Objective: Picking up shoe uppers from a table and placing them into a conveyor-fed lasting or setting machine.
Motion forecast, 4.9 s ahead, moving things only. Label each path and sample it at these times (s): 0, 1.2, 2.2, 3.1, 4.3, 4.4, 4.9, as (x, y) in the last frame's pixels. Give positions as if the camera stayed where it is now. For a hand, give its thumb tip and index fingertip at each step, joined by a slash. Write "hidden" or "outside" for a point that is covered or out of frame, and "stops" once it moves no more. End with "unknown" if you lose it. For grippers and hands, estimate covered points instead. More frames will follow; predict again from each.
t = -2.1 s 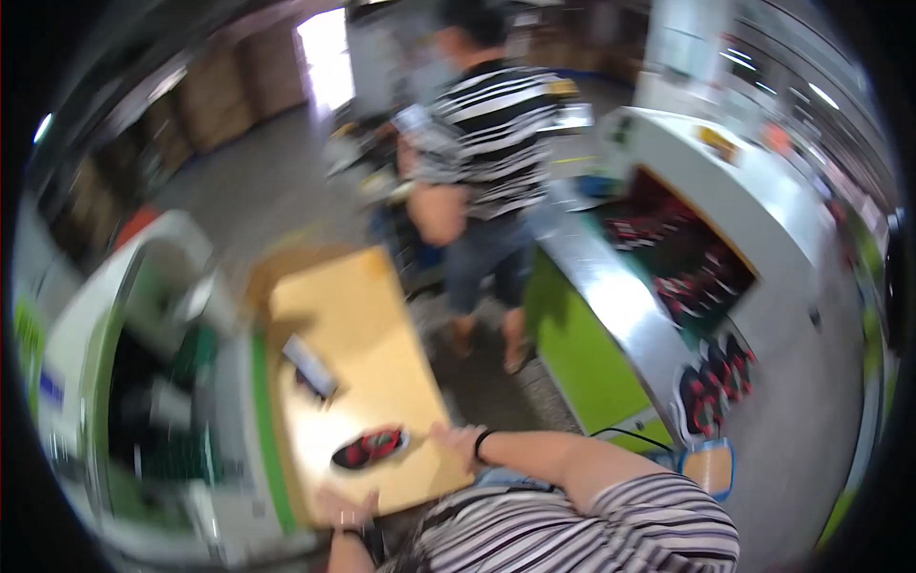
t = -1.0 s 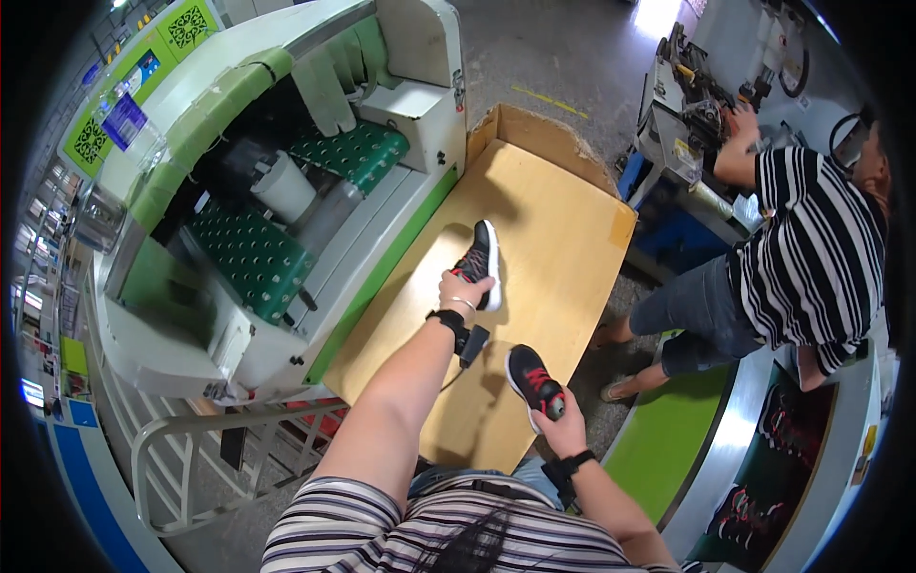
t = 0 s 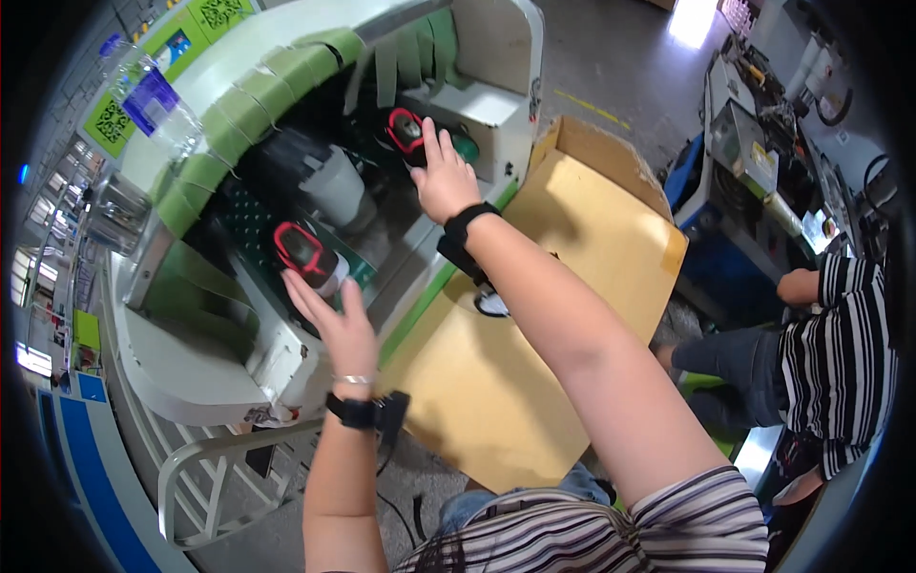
black sneaker with red laces: (406, 136) (363, 127) hidden hidden hidden hidden hidden
black sneaker with red laces: (305, 255) (247, 220) (247, 220) (247, 220) (247, 220) (247, 220) hidden
black sneaker with red laces: hidden hidden hidden (547, 216) (547, 216) (547, 216) (578, 253)
left hand: (353, 282)/(293, 271) (440, 401)/(407, 366) (452, 361)/(428, 331) (495, 372)/(475, 333) (459, 420)/(421, 385) stops
right hand: (414, 170)/(432, 123) (519, 478)/(531, 425) (512, 473)/(535, 414) (512, 473)/(536, 413) (520, 329)/(516, 311) (506, 281)/(508, 249) (573, 285)/(590, 260)

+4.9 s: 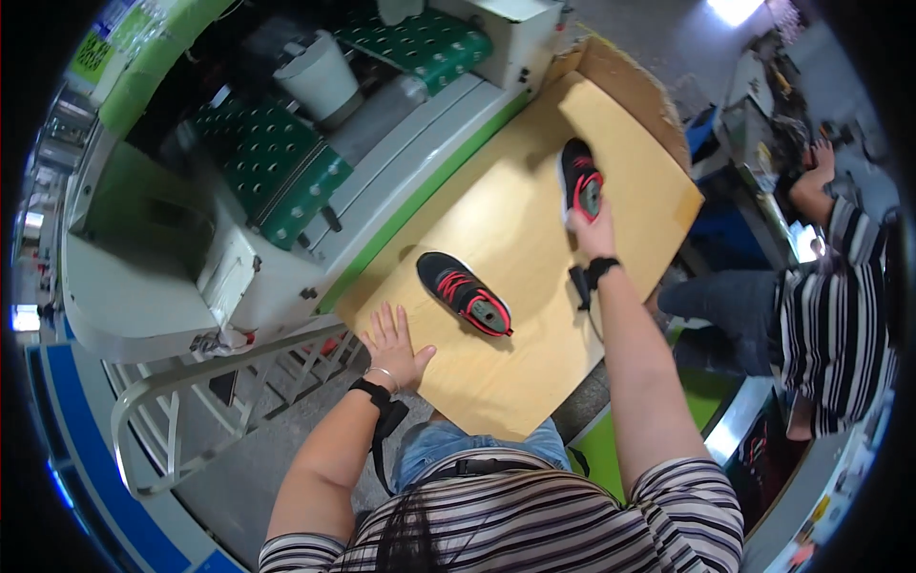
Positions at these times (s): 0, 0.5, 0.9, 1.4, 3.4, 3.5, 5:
black sneaker with red laces: (464, 294) (464, 294) (464, 294) (454, 283) (362, 6) (362, 6) hidden
black sneaker with red laces: (580, 182) (528, 353) (518, 364) (258, 144) (191, 122) stops
black sneaker with red laces: hidden (446, 252) (446, 252) (446, 252) (497, 372) (504, 377) (518, 358)
left hand: (433, 352)/(395, 309) (487, 416)/(501, 364) (516, 382)/(514, 335) (287, 140)/(230, 150) (429, 323)/(389, 262) (429, 323)/(388, 261) (500, 221)/(489, 178)
right hand: (573, 213)/(594, 191) (509, 417)/(543, 377) (567, 373)/(573, 359) (486, 314)/(492, 287) (499, 391)/(524, 346) (502, 396)/(528, 350) (507, 377)/(532, 345)

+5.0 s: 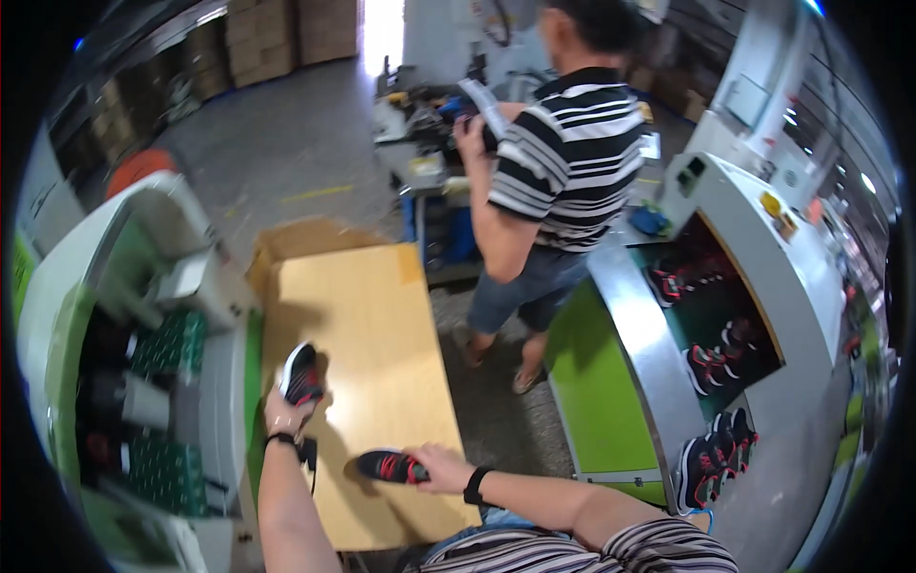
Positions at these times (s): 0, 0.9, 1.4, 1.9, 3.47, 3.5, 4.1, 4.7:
black sneaker with red laces: (392, 467) (133, 341) (108, 373) (108, 373) (108, 373) (108, 373) (108, 373) hidden
black sneaker with red laces: (301, 375) (119, 462) (114, 504) stops
black sneaker with red laces: hidden hidden hidden (311, 325) (408, 450) (412, 448) (392, 494) (395, 492)
left hand: (319, 400)/(290, 381) (163, 479)/(176, 459) (374, 505)/(319, 484) (387, 510)/(327, 486) (375, 517)/(312, 488) (375, 515)/(312, 487) unknown
right hand: (424, 483)/(414, 450) (182, 344)/(168, 302) (453, 487)/(421, 442) (465, 492)/(434, 445) (411, 430)/(403, 416) (403, 436)/(397, 421) (412, 497)/(389, 469) (413, 495)/(398, 471)

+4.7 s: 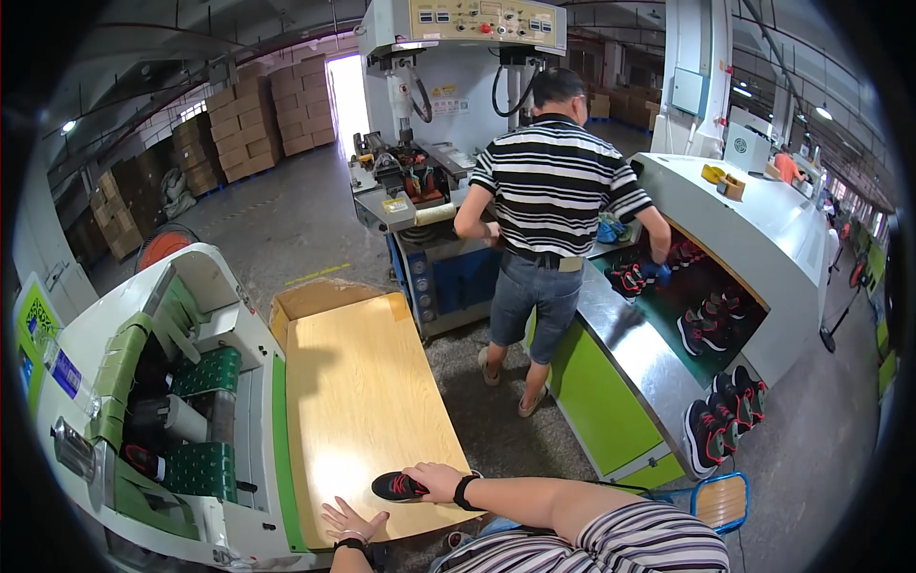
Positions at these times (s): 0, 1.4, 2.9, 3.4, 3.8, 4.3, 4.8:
black sneaker with red laces: (401, 487) (408, 404) (184, 356) stops
black sneaker with red laces: hidden (346, 369) (162, 447) stops
black sneaker with red laces: hidden hidden (401, 219) (401, 219) (401, 219) (306, 424) (366, 501)
right hand: (422, 495)/(405, 474) (434, 440)/(430, 403) (468, 506)/(433, 466) (467, 508)/(433, 467) (481, 501)/(441, 463) (475, 503)/(429, 476) (475, 515)/(427, 473)

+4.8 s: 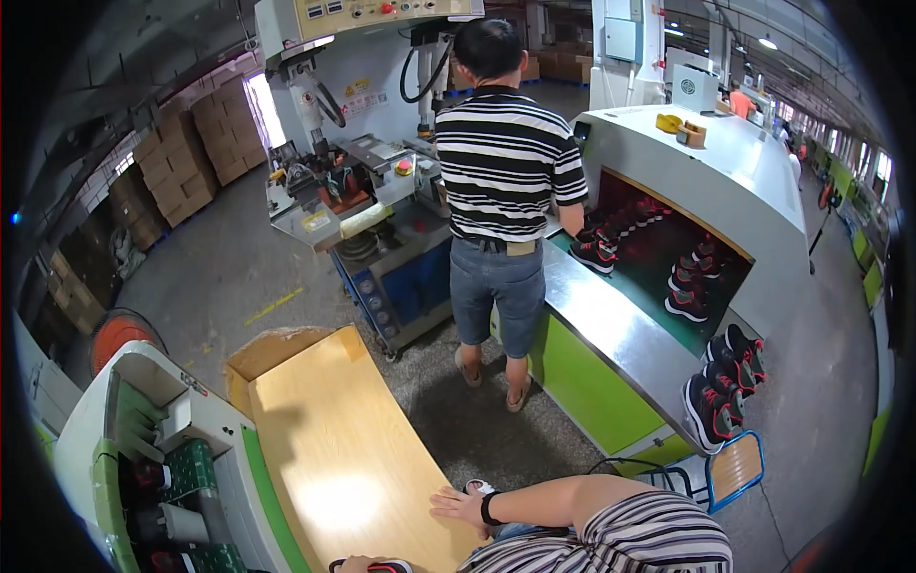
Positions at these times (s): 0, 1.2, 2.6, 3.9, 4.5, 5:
black sneaker with red laces: (375, 566) hidden (371, 569) (353, 568) (343, 568) (343, 568)
black sneaker with red laces: hidden hidden (305, 509) (313, 513) (346, 543) (349, 538)

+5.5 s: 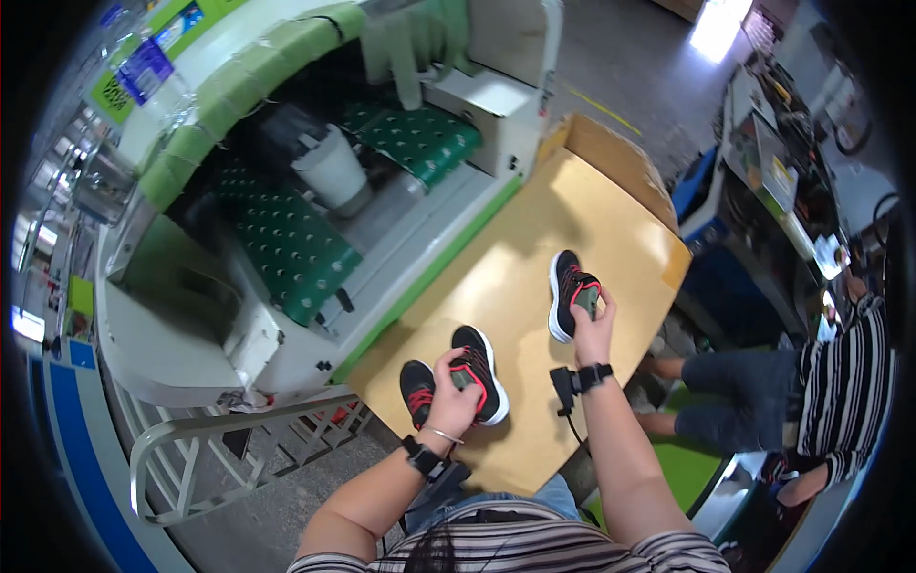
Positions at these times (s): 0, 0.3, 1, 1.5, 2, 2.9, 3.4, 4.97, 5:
black sneaker with red laces: (418, 390) (418, 390) (430, 411) stops
black sneaker with red laces: (478, 372) (308, 255) (227, 258) (227, 258) (227, 258) (227, 258) (227, 258) hidden hidden
black sneaker with red laces: (572, 294) (436, 118) (364, 117) (364, 117) (364, 117) (364, 117) (364, 117) hidden hidden
black sneaker with red laces: hidden hidden hidden hidden (486, 293) (486, 293) (486, 293) (502, 424) (506, 427)
left hand: (470, 387)/(456, 353) (328, 282)/(287, 241) (446, 410)/(446, 393) (443, 397)/(445, 392) (446, 393)/(448, 383) (448, 395)/(449, 384) (444, 404)/(446, 393) (447, 418)/(422, 381) (453, 421)/(428, 384)
right hand: (570, 305)/(596, 287) (465, 155)/(476, 113) (516, 466)/(537, 413) unknown

